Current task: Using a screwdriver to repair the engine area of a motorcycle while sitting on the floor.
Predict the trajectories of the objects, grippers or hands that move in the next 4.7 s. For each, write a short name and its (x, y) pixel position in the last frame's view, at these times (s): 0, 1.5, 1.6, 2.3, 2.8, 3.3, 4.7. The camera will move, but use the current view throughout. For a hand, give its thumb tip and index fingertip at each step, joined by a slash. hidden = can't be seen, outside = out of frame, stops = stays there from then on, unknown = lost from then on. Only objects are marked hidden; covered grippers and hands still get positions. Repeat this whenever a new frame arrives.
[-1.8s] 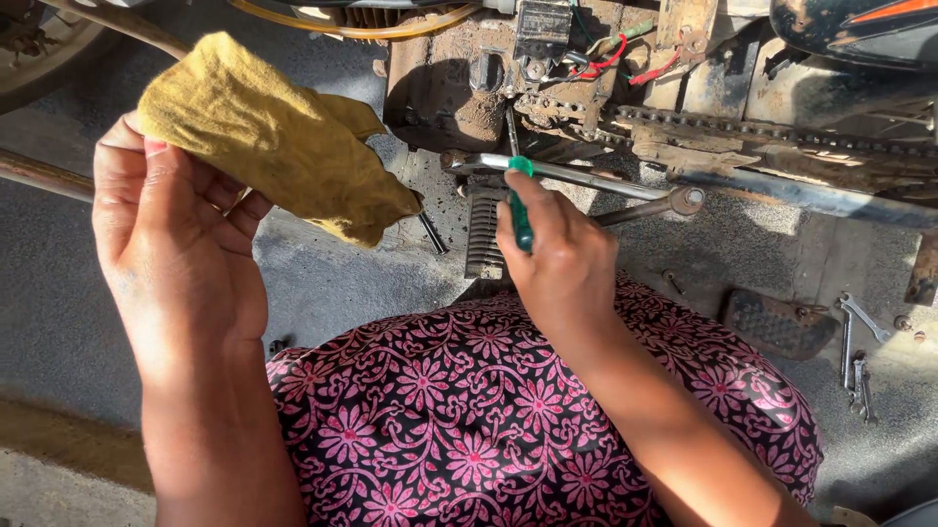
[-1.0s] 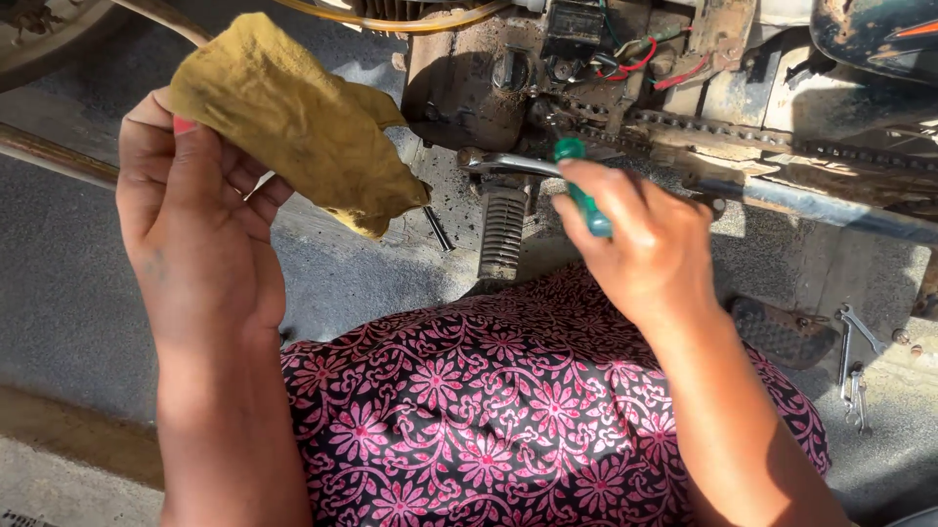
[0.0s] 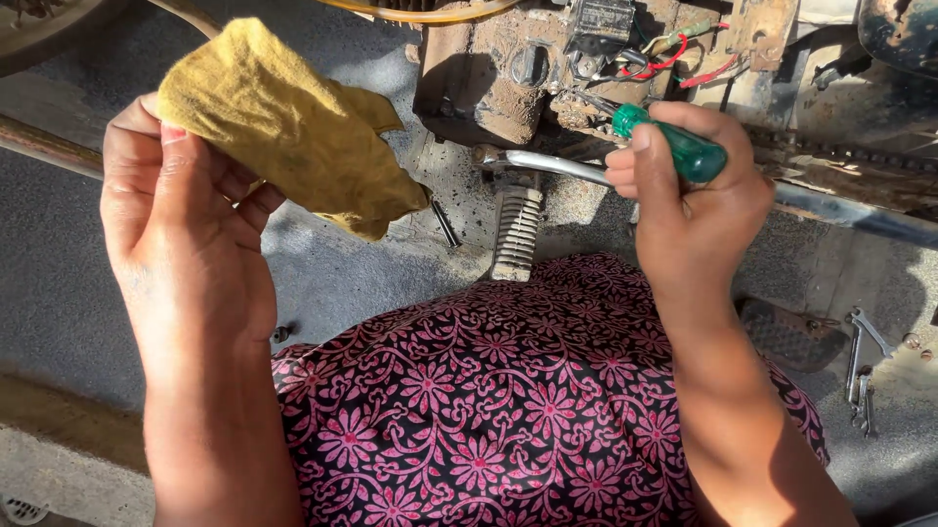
yellow cloth rag: (290, 127) (304, 131) (302, 132) (323, 119) (323, 117) (322, 122) (338, 126)
green-handled screwdriver: (648, 132) (598, 130) (591, 122) (630, 112) (634, 121) (610, 113) (585, 155)
left hand: (169, 123)/(193, 122) (185, 110)/(204, 96) (184, 112)/(203, 101) (208, 94)/(223, 76) (213, 90)/(230, 75) (211, 99)/(229, 82) (239, 100)/(263, 93)
right hand: (652, 133)/(662, 113) (584, 124)/(598, 110) (571, 117)/(590, 104) (657, 103)/(649, 90) (649, 114)/(646, 98) (597, 112)/(610, 93) (582, 165)/(587, 139)

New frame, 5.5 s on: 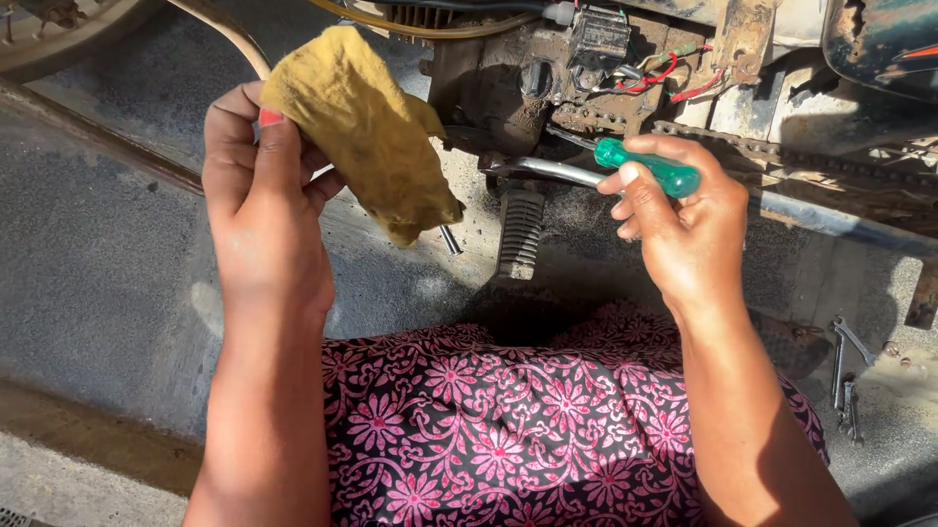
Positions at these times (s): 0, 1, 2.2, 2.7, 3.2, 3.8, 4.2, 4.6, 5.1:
yellow cloth rag: (363, 129) (359, 121) (358, 130) (377, 135) (361, 127) (379, 141) (379, 135) (354, 109) (378, 127)
green-handled screwdriver: (626, 160) (620, 163) (617, 165) (612, 160) (624, 157) (617, 159) (622, 159) (592, 167) (602, 168)
right hand: (625, 168)/(626, 146) (612, 175)/(613, 145) (609, 173)/(606, 150) (611, 167)/(609, 142) (620, 162)/(617, 137) (615, 162)/(612, 138) (614, 172)/(614, 141) (582, 185)/(588, 152) (589, 185)/(599, 149)

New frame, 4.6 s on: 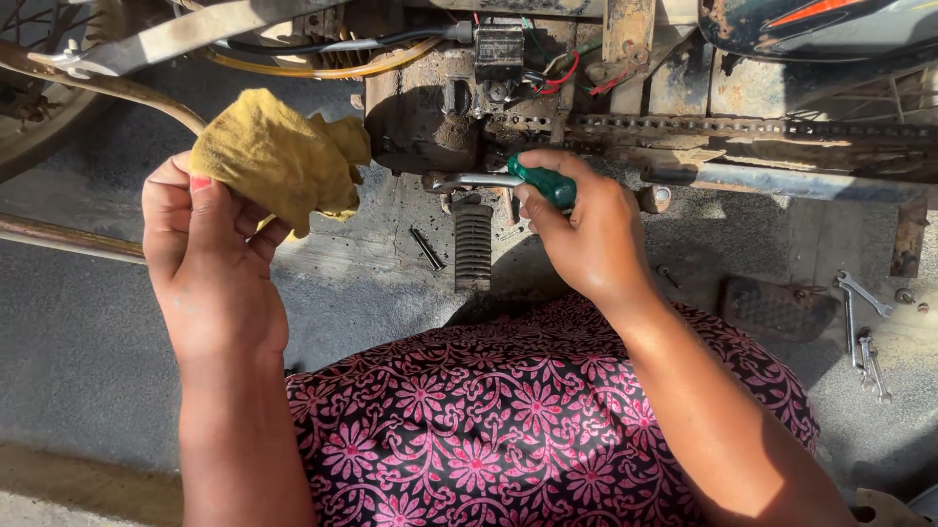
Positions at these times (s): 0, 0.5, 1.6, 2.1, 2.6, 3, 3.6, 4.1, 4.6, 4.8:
yellow cloth rag: (281, 158) (307, 172) (316, 176) (311, 179) (312, 172) (306, 167) (320, 175) (326, 177) (329, 181) (346, 182)
green-handled screwdriver: (532, 174) (536, 176) (481, 202) (480, 208) (491, 203) (495, 215) (498, 205) (496, 222) (574, 174) (566, 171)
left hand: (198, 170)/(215, 163) (202, 164)/(219, 158) (211, 165)/(225, 158) (213, 166)/(228, 161) (209, 164)/(224, 158) (210, 163)/(224, 156) (214, 164)/(228, 160) (218, 164)/(229, 158) (224, 169)/(237, 165) (250, 170)/(264, 162)
right hand: (525, 193)/(526, 161) (526, 194)/(530, 157) (469, 237)/(468, 195) (461, 244)/(466, 209) (477, 239)/(479, 199) (479, 253)/(485, 211) (483, 237)/(491, 200) (483, 253)/(491, 212) (580, 187)/(574, 158) (598, 176)/(584, 154)

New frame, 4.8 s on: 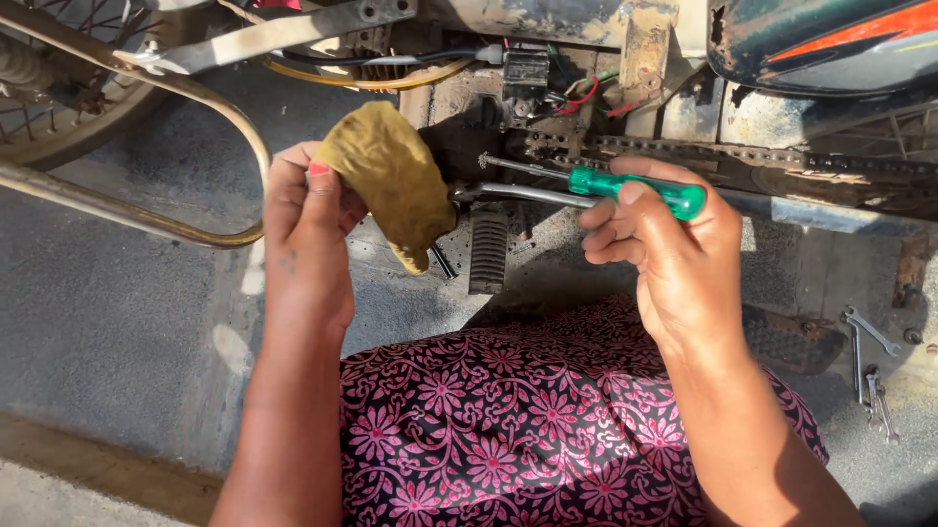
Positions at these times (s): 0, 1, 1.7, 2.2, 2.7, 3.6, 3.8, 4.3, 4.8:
yellow cloth rag: (393, 179) (423, 222) (356, 178) (372, 178) (414, 217) (371, 212) (344, 228) (368, 222) (387, 242)
green-handled screwdriver: (598, 183) (565, 199) (619, 164) (574, 179) (555, 191) (600, 152) (590, 158) (548, 187) (546, 191)
left hand: (311, 160)/(323, 155) (411, 191)/(417, 152) (275, 134)/(303, 121) (288, 138)/(323, 123) (370, 165)/(367, 143) (295, 145)/(322, 138) (269, 137)/(312, 134) (296, 145)/(335, 139) (378, 175)/(373, 159)
right hand: (628, 189)/(616, 169) (607, 200)/(592, 182) (703, 156)/(669, 151) (649, 180)/(624, 173) (598, 199)/(577, 174) (678, 168)/(651, 143) (669, 176)/(638, 149) (625, 196)/(592, 174) (618, 198)/(587, 177)

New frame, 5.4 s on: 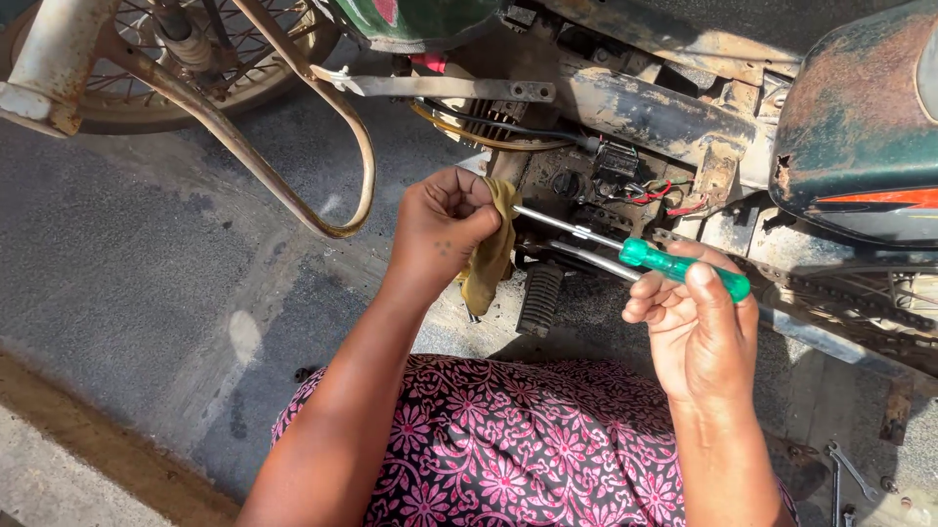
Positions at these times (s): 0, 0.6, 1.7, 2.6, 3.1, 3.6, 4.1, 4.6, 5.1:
green-handled screwdriver: (636, 253) (649, 249) (594, 257) (638, 247) (635, 248) (641, 246) (628, 252) (616, 256) (638, 247)
left hand: (495, 216)/(491, 207) (494, 203)/(506, 185) (478, 185)/(481, 170) (467, 176)/(486, 152) (486, 187)/(499, 160) (485, 186)/(505, 156) (492, 193)/(506, 155) (494, 188)/(502, 171) (496, 188)/(508, 171)
right hand: (701, 269)/(675, 251) (721, 266)/(691, 252) (652, 293)/(633, 264) (704, 280)/(682, 257) (703, 280)/(679, 258) (709, 283)/(685, 256) (692, 289)/(669, 261) (673, 288)/(656, 263) (716, 266)/(670, 253)

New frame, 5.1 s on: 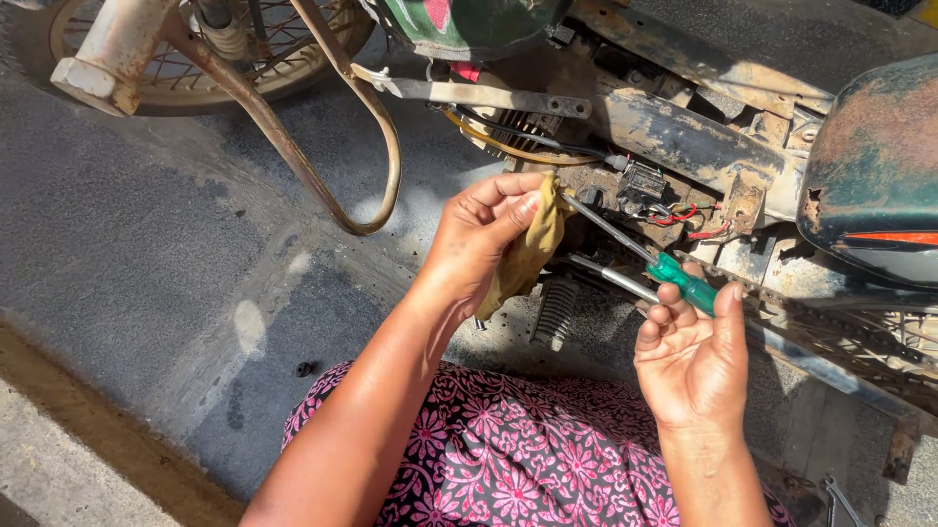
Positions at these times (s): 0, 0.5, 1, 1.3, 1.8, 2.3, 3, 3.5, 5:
yellow cloth rag: (531, 246) (518, 239) (521, 239) (519, 243) (506, 244) (490, 232) (515, 229) (511, 228) (514, 238)
green-handled screwdriver: (660, 265) (621, 269) (615, 274) (610, 276) (600, 276) (618, 272) (629, 267) stops
left hand: (528, 196)/(540, 180) (511, 187)/(522, 166) (504, 183)/(526, 164) (524, 192)/(523, 163) (501, 188)/(504, 176) (468, 170)/(467, 154) (496, 173)/(510, 158) (506, 181)/(523, 152) (505, 183)/(519, 175)
right hand: (739, 289)/(691, 272) (644, 314)/(657, 273) (621, 316)/(635, 284) (616, 317)/(638, 285) (612, 312)/(633, 282) (630, 314)/(647, 281) (646, 312)/(651, 279) stops

